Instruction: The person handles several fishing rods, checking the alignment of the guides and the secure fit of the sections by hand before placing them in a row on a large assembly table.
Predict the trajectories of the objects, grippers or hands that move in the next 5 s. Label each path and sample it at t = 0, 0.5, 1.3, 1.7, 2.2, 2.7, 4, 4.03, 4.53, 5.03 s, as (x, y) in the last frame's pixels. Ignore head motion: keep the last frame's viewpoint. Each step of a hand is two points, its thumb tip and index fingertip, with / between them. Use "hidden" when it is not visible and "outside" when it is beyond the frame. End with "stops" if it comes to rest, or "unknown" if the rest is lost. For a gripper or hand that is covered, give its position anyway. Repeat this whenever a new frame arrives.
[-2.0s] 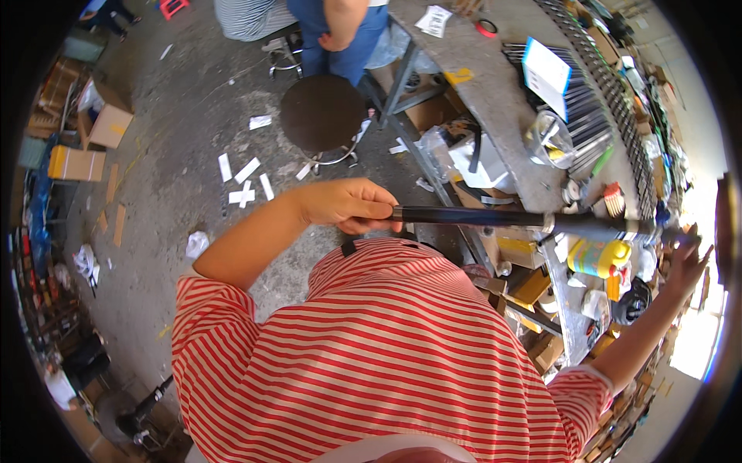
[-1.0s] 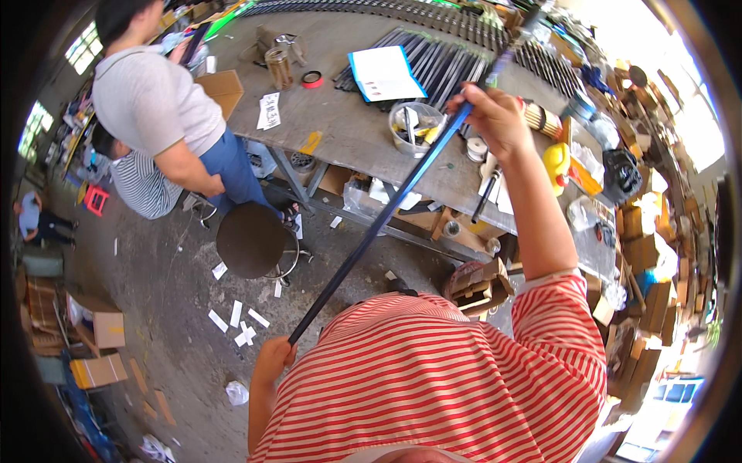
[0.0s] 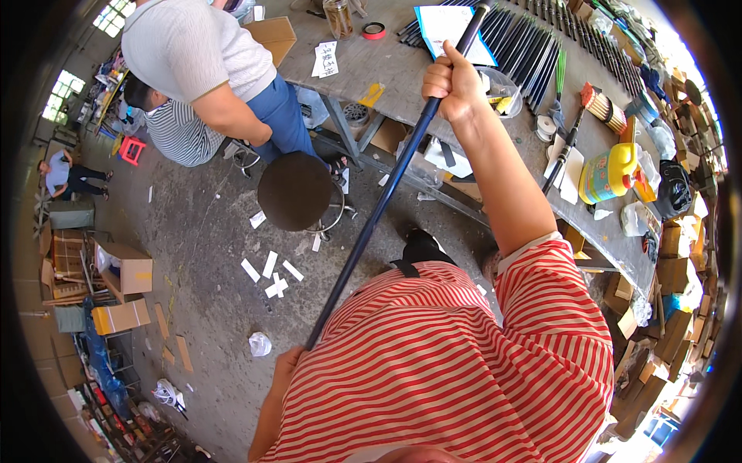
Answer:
dark blue fishing rod with black handle and silver reel seat: (400, 168) (399, 140) (370, 97) (354, 89) (361, 93) stops
dark fishing rod with black handle and silver reel seat: (563, 154) (563, 154) (563, 154) (563, 154) (569, 155) (521, 51) outside outside hidden hidden
blue rod section with green tip: hidden hidden hidden hidden hidden hidden (554, 70) (554, 70) (581, 55) (293, 222)
left hand: (312, 357)/(305, 346) (317, 316)/(309, 320) (329, 220)/(331, 238) (323, 204)/(329, 214) (329, 203)/(320, 189) (528, 175)/(521, 151) (511, 129)/(489, 125) (510, 130)/(488, 125) (296, 182)/(269, 156) (81, 298)/(89, 293)
right hand: (443, 42)/(449, 64) (426, 34)/(429, 53) (418, 146)/(413, 151) (491, 192)/(488, 198) (540, 199)/(537, 196) (531, 163)/(530, 155) (531, 97)/(528, 103) (532, 97)/(530, 102) (568, 132)/(550, 131) (484, 236)/(488, 241)

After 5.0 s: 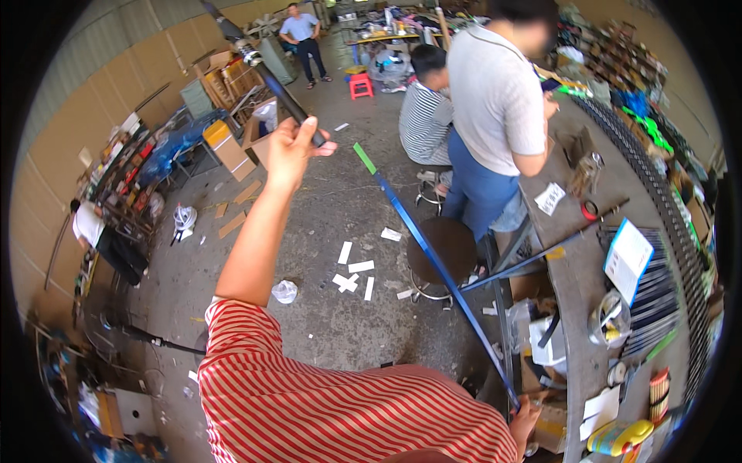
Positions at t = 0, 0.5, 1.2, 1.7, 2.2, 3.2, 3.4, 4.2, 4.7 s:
dark fishing rod with black handle and silver reel seat: (257, 64) (229, 84) (395, 127) (485, 144) (528, 166) (497, 310) (498, 331) (613, 300) (621, 268)
blue rod section with green tip: (438, 266) (429, 275) (428, 317) (459, 339) (466, 342) (579, 383) (608, 393) hidden hidden
left hand: (314, 117)/(316, 124) (297, 132)/(302, 138) (346, 144)/(359, 135) (410, 157)/(411, 141) (438, 204)/(434, 182) (373, 198)/(402, 225) (361, 224)/(398, 266) (484, 332)/(485, 355) (484, 329)/(484, 349)
right hand: (524, 397)/(522, 403) (521, 382)/(510, 401) (526, 391)/(519, 402) (533, 398)/(526, 416) (541, 396)/(527, 409) (594, 382)/(590, 393) (621, 385)/(618, 393) (698, 282)/(693, 270) (562, 305)/(569, 293)

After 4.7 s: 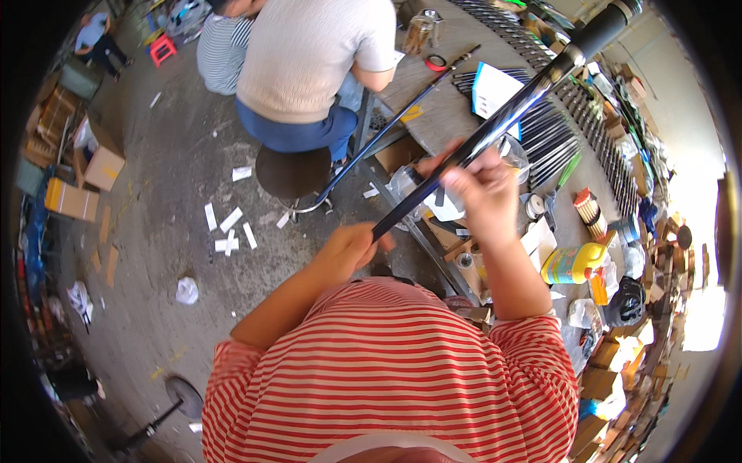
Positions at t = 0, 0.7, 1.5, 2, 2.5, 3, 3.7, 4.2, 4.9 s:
dark blue fishing rod with black handle and silver reel seat: (392, 122) (392, 122) (392, 122) (392, 122) (407, 115) (401, 118) (376, 146) (389, 126) (395, 112)
dark fishing rod with black handle and silver reel seat: (510, 110) (449, 143) (428, 147) (433, 124) (417, 113) (409, 117) (380, 150) (397, 126) (415, 122)
left hand: (367, 233)/(381, 251) (281, 289)/(265, 282) (261, 300)/(249, 292) (294, 245)/(296, 258) (309, 198)/(315, 209) (288, 217)/(293, 232) (306, 263)/(279, 254) (296, 269)/(272, 255) (317, 250)/(311, 246)
right hand: (449, 173)/(452, 156) (514, 84)/(510, 91) (480, 89)/(481, 99) (457, 90)/(455, 94) (430, 97)/(431, 99) (393, 124)/(390, 127) (385, 135)/(380, 138) (376, 138)/(373, 140) (441, 92)/(435, 97)

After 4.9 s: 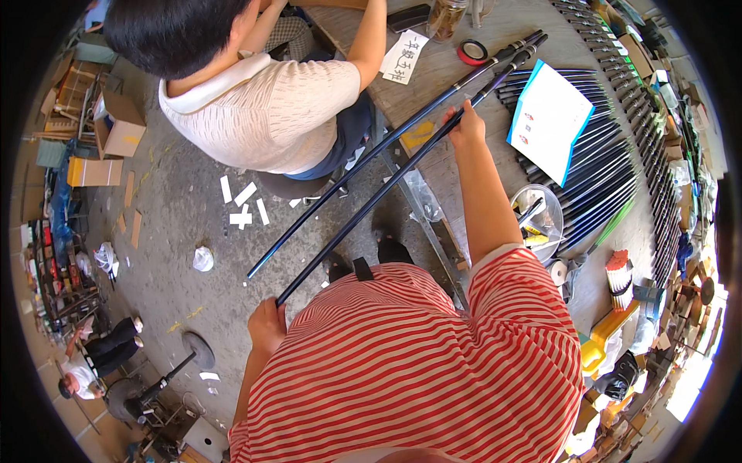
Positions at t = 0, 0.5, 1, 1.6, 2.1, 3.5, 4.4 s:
dark blue fishing rod with black handle and silver reel seat: (388, 141) (388, 141) (388, 141) (389, 149) (435, 182) (420, 155) (391, 304)
dark fishing rod with black handle and silver reel seat: (412, 162) (458, 154) (408, 152) (410, 154) (410, 154) (410, 145) (350, 282)
left hand: (283, 307)/(276, 304) (284, 356)/(277, 356) (308, 263)/(300, 269) (262, 287)/(254, 292) (292, 352)/(285, 358) (275, 269)/(286, 286) (249, 269)/(266, 281)
right hand: (467, 100)/(457, 106) (540, 55)/(523, 60) (435, 111)/(433, 119) (459, 81)/(456, 92) (546, 52)/(537, 64) (435, 115)/(433, 111) (284, 395)/(294, 329)

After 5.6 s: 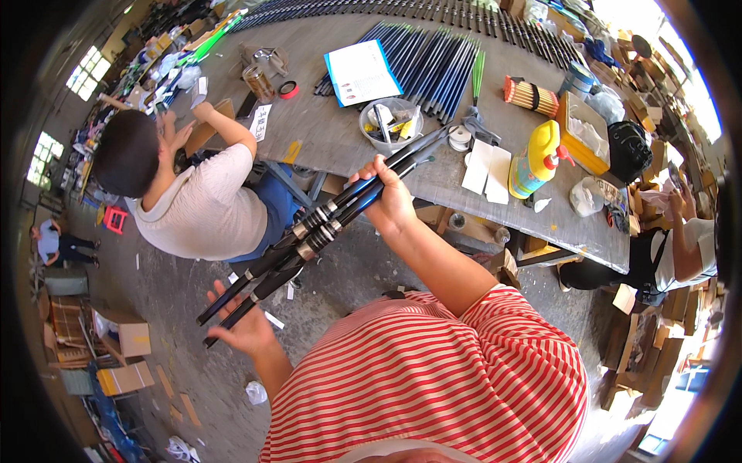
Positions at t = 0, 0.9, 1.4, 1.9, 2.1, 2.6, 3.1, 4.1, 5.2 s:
dark blue fishing rod with black handle and silver reel seat: (325, 234) (282, 320) (349, 288) (462, 198) (488, 190) (499, 176) (478, 180) (473, 220) (490, 205)
dark fishing rod with black handle and silver reel seat: (315, 220) (268, 298) (346, 261) (477, 189) (502, 191) (507, 179) (486, 183) (482, 218) (501, 199)
left hand: (208, 327)/(212, 290) (222, 332)/(219, 326) (233, 279)/(232, 267) (434, 124)/(437, 123) (484, 122)/(490, 126) (463, 239)/(482, 257) (458, 251)/(466, 255) (412, 369)/(418, 375) (371, 435)/(378, 434)
right hand: (380, 157)/(378, 162) (440, 191)/(384, 181) (485, 200)/(457, 228) (531, 260)/(498, 262) (517, 253)/(491, 238) (492, 215)/(481, 202) (467, 219)/(460, 209) (464, 238)/(455, 239) (410, 354)/(406, 353)

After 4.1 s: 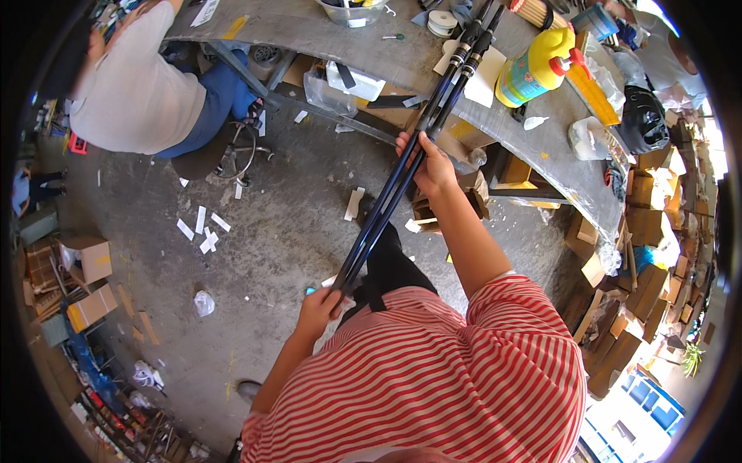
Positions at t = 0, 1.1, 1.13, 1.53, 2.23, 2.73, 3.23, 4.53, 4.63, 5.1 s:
dark blue fishing rod with black handle and silver reel seat: (435, 102) (463, 86) (463, 86) (463, 86) (420, 155) (424, 155) (426, 144) (434, 80) (434, 78) (424, 41)
dark fishing rod with black handle and silver reel seat: (450, 104) (480, 85) (480, 85) (480, 85) (432, 162) (439, 164) (443, 156) (471, 73) (471, 72) (481, 64)
blue rod section with green tip: hidden (330, 288) (330, 291) (341, 297) (337, 276) (339, 277) (338, 274) hidden hidden hidden
left hand: (338, 292)/(345, 301) (299, 363)/(307, 362) (299, 362)/(308, 360) (288, 360)/(297, 366) (280, 368)/(287, 373) (282, 370)/(290, 378) (283, 368)/(291, 376) (400, 168)/(404, 172) (401, 165)/(405, 169) (353, 146)/(380, 155)
right hand: (423, 133)/(412, 134) (318, 277)/(317, 273) (317, 283)/(316, 276) (377, 252)/(364, 235) (399, 161)/(390, 158) (404, 157)/(391, 152) (404, 147)/(395, 147) (430, 73)/(458, 72) (428, 73)/(455, 72) (395, 99)/(413, 88)

